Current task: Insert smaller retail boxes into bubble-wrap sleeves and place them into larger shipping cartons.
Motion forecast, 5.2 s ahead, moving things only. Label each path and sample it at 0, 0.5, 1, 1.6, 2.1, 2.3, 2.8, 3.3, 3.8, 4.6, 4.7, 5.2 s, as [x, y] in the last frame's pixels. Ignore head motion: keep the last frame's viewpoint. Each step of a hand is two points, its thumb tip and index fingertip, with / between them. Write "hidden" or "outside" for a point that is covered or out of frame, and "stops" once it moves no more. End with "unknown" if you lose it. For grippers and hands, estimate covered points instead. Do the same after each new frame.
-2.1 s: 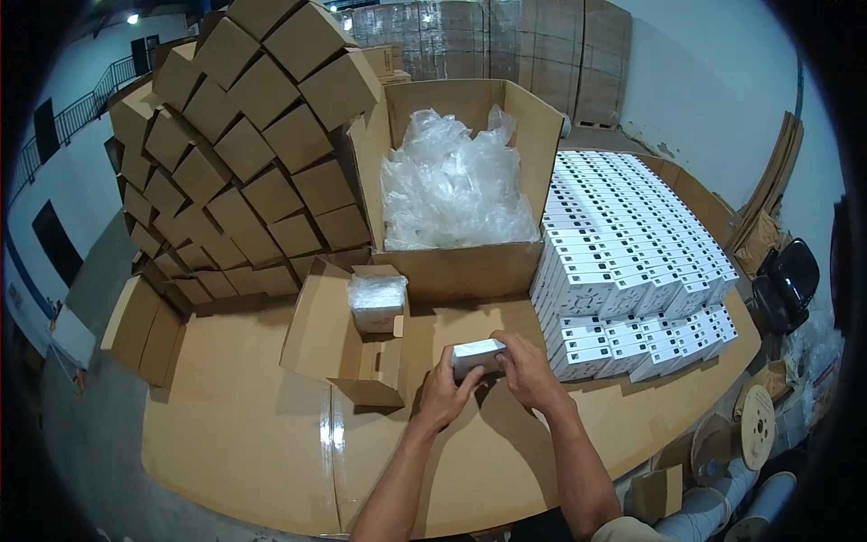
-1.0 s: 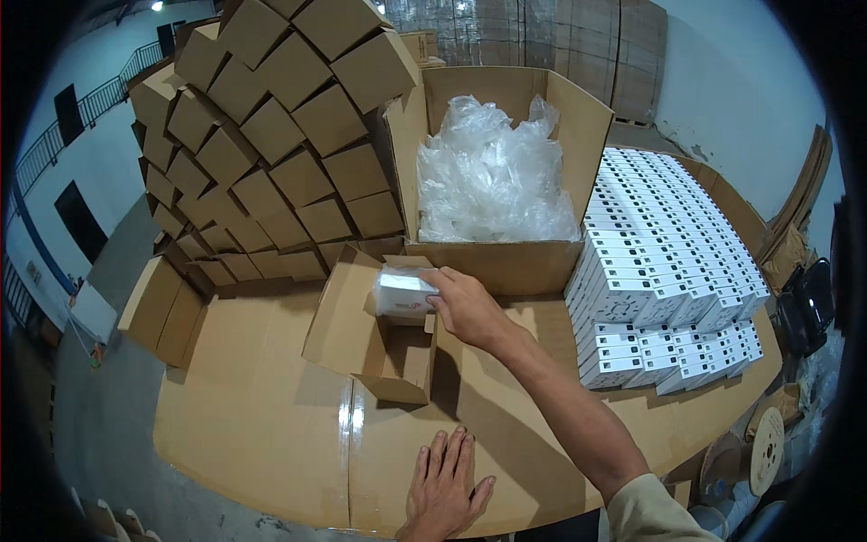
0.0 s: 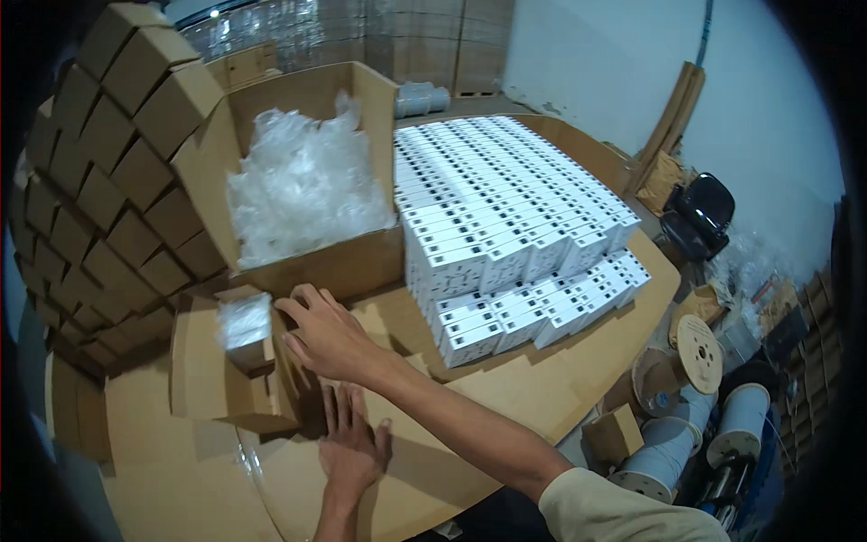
small white retail box: hidden [553, 252] [553, 252] [590, 267] [597, 273] [599, 273] [466, 313] [349, 327] [355, 319] [348, 320] stops
left hand: [387, 425]/[354, 389] [367, 373]/[343, 341] [363, 373]/[340, 340] [362, 375]/[341, 340] [364, 373]/[343, 340] [362, 374]/[343, 341] [358, 362]/[354, 342] [327, 337]/[328, 331] [343, 340]/[330, 320] [335, 344]/[310, 320] [332, 337]/[312, 313] [279, 143]/[259, 124]
right hand: [290, 335]/[285, 304] [461, 332]/[456, 307] [588, 271]/[589, 243] [596, 283]/[595, 263] [601, 288]/[598, 267] [599, 287]/[595, 263] [481, 318]/[476, 289] [378, 352]/[359, 334] [379, 329]/[385, 318] [394, 334]/[393, 311] [397, 333]/[395, 307] [393, 338]/[392, 315]

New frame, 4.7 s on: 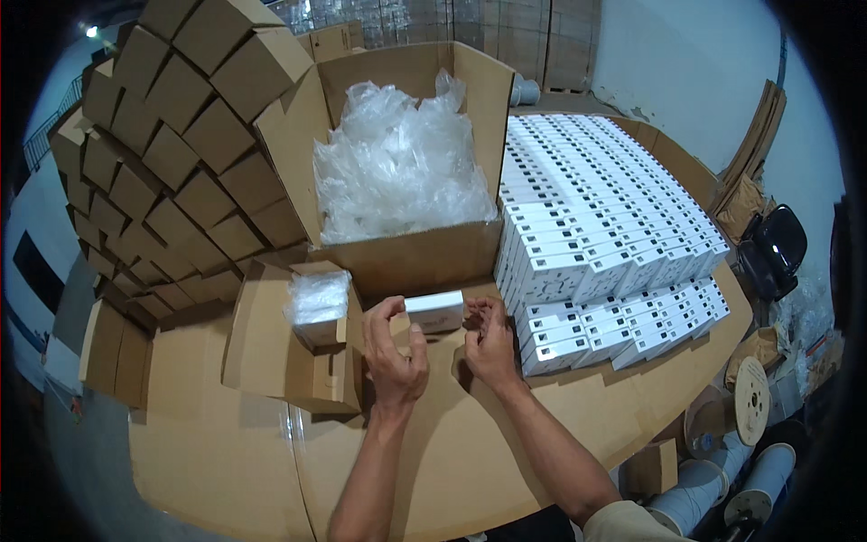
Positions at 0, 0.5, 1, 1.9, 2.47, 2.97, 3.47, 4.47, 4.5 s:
clear plastic sleeve: hidden [371, 106] [373, 92] [443, 280] [440, 374] [438, 377] [439, 387] [439, 374] [438, 375]
left hand: [413, 326]/[395, 299] [374, 115]/[353, 93] [346, 82]/[339, 82] [386, 290]/[409, 293] [397, 377]/[401, 386] [404, 347]/[406, 351] [395, 348]/[401, 355] [399, 349]/[408, 362] [397, 348]/[405, 361]
right hand: [477, 329]/[480, 302] [471, 334]/[475, 310] [465, 333]/[471, 307] [472, 346]/[474, 333] [478, 340]/[468, 357] [472, 348]/[467, 365] [469, 348]/[466, 347] [452, 360]/[463, 351] [448, 365]/[461, 352]

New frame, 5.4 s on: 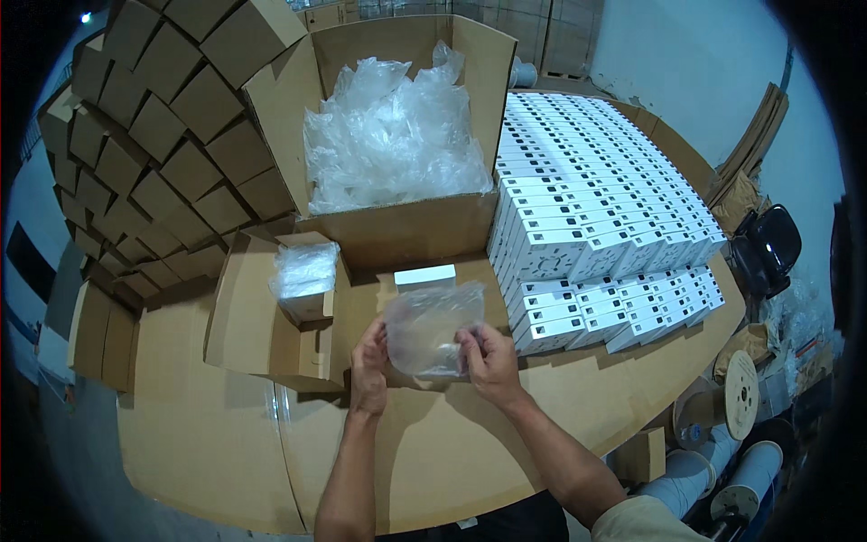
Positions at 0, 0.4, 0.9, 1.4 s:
clear plastic sleeve: [432, 331] [432, 366] stops
left hand: [364, 335]/[400, 310] [411, 333]/[407, 332] [405, 327]/[405, 326] [389, 321]/[396, 324]
right hand: [461, 334]/[458, 341] [452, 334]/[448, 332] [470, 318]/[455, 318] [470, 315]/[456, 323]

